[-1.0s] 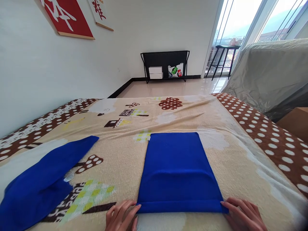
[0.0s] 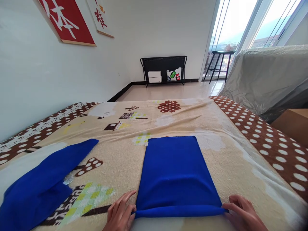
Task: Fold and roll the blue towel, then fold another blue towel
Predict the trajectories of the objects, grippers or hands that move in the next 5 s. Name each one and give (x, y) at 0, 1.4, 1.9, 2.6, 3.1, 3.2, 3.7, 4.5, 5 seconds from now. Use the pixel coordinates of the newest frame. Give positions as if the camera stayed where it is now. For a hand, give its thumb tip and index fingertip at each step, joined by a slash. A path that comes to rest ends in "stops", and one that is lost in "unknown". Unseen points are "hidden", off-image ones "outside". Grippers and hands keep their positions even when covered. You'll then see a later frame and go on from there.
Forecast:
left hand: (130, 212)/(135, 214) (150, 199)/(152, 181) (134, 212)/(145, 203) (130, 211)/(140, 205) (172, 208)/(180, 196) (174, 206)/(179, 192) (165, 207)/(174, 191) (146, 203)/(149, 186) (146, 203)/(149, 186)
right hand: (226, 214)/(223, 206) (203, 200)/(202, 180) (223, 207)/(215, 196) (224, 206)/(218, 199) (190, 206)/(181, 197) (187, 207)/(181, 194) (189, 205)/(185, 190) (205, 202)/(204, 182) (204, 202)/(204, 182)

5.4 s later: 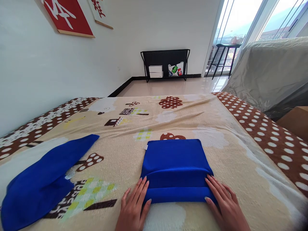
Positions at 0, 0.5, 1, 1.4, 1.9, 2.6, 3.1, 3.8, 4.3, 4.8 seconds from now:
blue towel: (176, 171) (176, 171) (176, 170) (176, 171) (177, 169) (176, 169) (176, 170) (177, 180) (176, 175) (176, 176)
left hand: (147, 199)/(150, 183) (148, 199)/(150, 182) (147, 199)/(150, 182) (147, 199)/(150, 182) (175, 199)/(179, 181) (167, 189)/(168, 173) (140, 210)/(152, 198) (139, 202)/(149, 193) (168, 202)/(171, 184) (165, 203)/(175, 187)
right hand: (206, 199)/(207, 180) (206, 199)/(206, 180) (206, 199)/(206, 180) (206, 199)/(206, 180) (183, 198)/(180, 181) (190, 191)/(190, 172) (221, 205)/(213, 194) (221, 202)/(214, 197) (191, 204)/(189, 184) (187, 205)/(183, 186)

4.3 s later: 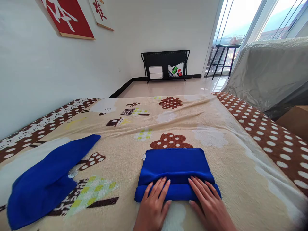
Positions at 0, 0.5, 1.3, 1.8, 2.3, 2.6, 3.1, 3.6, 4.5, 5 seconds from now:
left hand: (168, 199)/(171, 182) (166, 201)/(175, 185) (152, 153)/(154, 152) (149, 153)/(148, 153) (149, 151)/(147, 151) (149, 147)/(147, 149) (149, 146)/(147, 147) (145, 145)/(144, 144) (145, 155)/(151, 146) (143, 195)/(154, 186)
right hand: (190, 201)/(189, 181) (187, 202)/(183, 184) (199, 148)/(199, 148) (200, 150)/(199, 148) (200, 148)/(200, 150) (201, 145)/(201, 146) (202, 144)/(202, 145) (201, 144)/(200, 144) (204, 153)/(198, 145) (214, 195)/(204, 186)

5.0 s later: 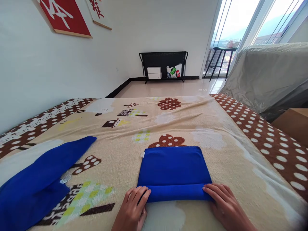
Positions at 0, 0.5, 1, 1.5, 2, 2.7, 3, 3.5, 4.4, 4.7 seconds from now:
blue towel: (174, 174) (174, 181) (173, 177) (173, 177) (173, 175) (173, 174) (175, 187) (173, 182) (174, 170) (174, 170)
left hand: (141, 201)/(152, 191) (141, 202)/(150, 191) (159, 201)/(163, 183) (158, 189)/(161, 174) (164, 179)/(165, 164) (144, 193)/(154, 181) (143, 194)/(152, 189) (158, 185)/(158, 169) (168, 177)/(174, 162) (160, 178)/(167, 164)
right hand: (214, 199)/(204, 190) (213, 198)/(203, 189) (194, 201)/(188, 183) (191, 190)/(190, 171) (187, 176)/(185, 162) (210, 188)/(200, 180) (210, 191)/(201, 187) (191, 189)/(190, 169) (187, 176)/(178, 161) (192, 177)/(183, 166)

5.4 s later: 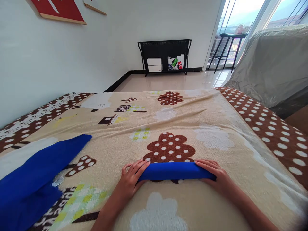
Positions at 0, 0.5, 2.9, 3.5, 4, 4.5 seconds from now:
blue towel: (175, 171) (175, 171) outside (259, 139) stops
blue towel: (33, 180) (33, 180) (33, 180) (33, 180) (22, 185) (49, 185)
left hand: (145, 177)/(150, 164) (146, 177)/(150, 163) outside/(204, 215) outside/(206, 222) (57, 193)/(50, 186) (90, 177)/(91, 172)
right hand: (201, 176)/(195, 163) (201, 175)/(196, 161) outside (267, 160)/(262, 157) unknown

